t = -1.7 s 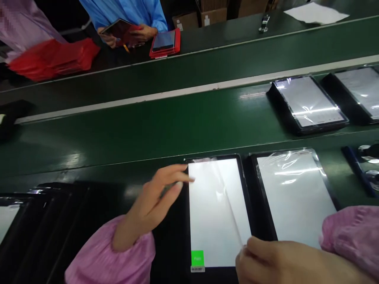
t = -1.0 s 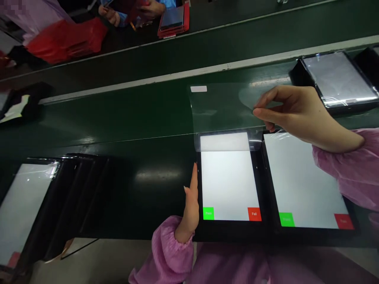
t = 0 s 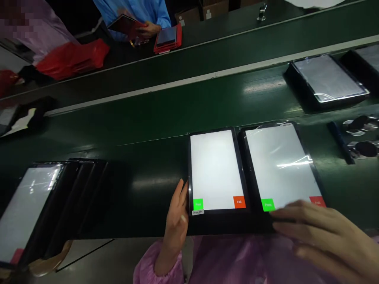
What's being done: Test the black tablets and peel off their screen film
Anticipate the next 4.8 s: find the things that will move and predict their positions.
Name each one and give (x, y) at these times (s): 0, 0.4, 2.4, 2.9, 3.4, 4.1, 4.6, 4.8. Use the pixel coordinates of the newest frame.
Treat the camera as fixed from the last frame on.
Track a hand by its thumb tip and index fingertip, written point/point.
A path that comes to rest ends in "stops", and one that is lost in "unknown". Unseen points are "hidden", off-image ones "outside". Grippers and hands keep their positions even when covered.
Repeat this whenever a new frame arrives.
black tablet: (216, 172) (216, 172) hidden hidden (218, 157) (217, 177) stops
black tablet: (281, 167) (281, 167) (260, 161) (259, 158) (263, 171) (280, 172) stops
clear screen film: (216, 172) (216, 172) hidden hidden (218, 157) (217, 177) stops
left hand: (183, 209)/(181, 178) (179, 190)/(174, 175) unknown
right hand: (284, 248)/(265, 233) (304, 204)/(292, 196) (280, 106)/(266, 124) (280, 105)/(264, 123) (282, 107)/(272, 117) (289, 208)/(276, 206) (282, 217)/(271, 206) (285, 205)/(274, 199)

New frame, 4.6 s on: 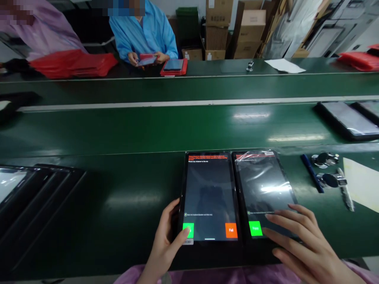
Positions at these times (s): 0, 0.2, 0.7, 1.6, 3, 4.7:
black tablet: (210, 198) (210, 198) (210, 198) (210, 198) (212, 198) (202, 169)
clear screen film: (210, 198) (210, 198) (210, 198) (210, 198) (212, 198) (202, 169)
left hand: (186, 225)/(178, 201) (186, 225)/(178, 201) (191, 177)/(192, 162) (194, 169)/(196, 163) (190, 158)/(189, 150) (174, 158)/(171, 163)
right hand: (271, 243)/(260, 232) (273, 230)/(263, 224) (248, 164)/(245, 155) (247, 167)/(241, 164) (272, 162)/(264, 148) unknown

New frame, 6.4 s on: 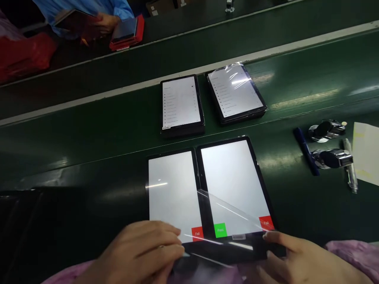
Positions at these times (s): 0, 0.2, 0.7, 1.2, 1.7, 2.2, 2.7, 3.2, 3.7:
clear screen film: (225, 225) (213, 212) (233, 189) (225, 112) (219, 107) (217, 110) (232, 161) (236, 182) (238, 185)
clear screen film: (174, 193) (174, 193) (174, 193) (174, 193) (174, 193) (173, 195) (173, 198) (160, 174) (142, 169)
left hand: (166, 254)/(186, 257) (163, 208)/(178, 214) (198, 166)/(212, 152) (181, 156)/(186, 150) (173, 200)/(181, 193) (145, 248)/(149, 252) (140, 213)/(137, 221) (122, 159)/(120, 151) (109, 151)/(112, 153)
right hand: outside (286, 270)/(259, 259) (268, 223)/(260, 232) (250, 92)/(257, 95) (248, 91)/(260, 93) (248, 103)/(251, 103) (246, 145)/(249, 146) (263, 195)/(259, 190) (235, 237)/(225, 238)

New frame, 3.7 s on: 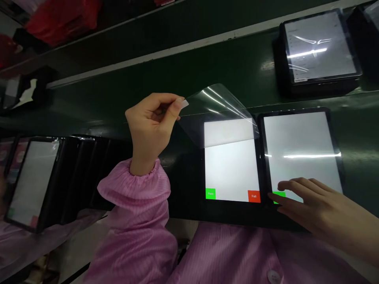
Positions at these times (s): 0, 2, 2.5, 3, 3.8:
clear screen film: (219, 118) (193, 174) (220, 162) (219, 80) (219, 87)
left hand: (182, 100)/(185, 102) (150, 175)/(162, 158) (192, 135)/(197, 110) (175, 114)/(186, 112) (185, 119)/(191, 116)

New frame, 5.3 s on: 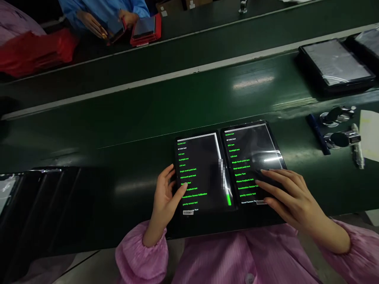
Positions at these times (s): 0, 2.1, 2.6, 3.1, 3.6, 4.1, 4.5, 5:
left hand: (185, 182)/(173, 166) (187, 131)/(195, 131) (192, 130)/(198, 135) (183, 191)/(177, 173) (176, 198)/(170, 179) (185, 151)/(188, 145) (182, 151)/(185, 144) (182, 152)/(186, 147)

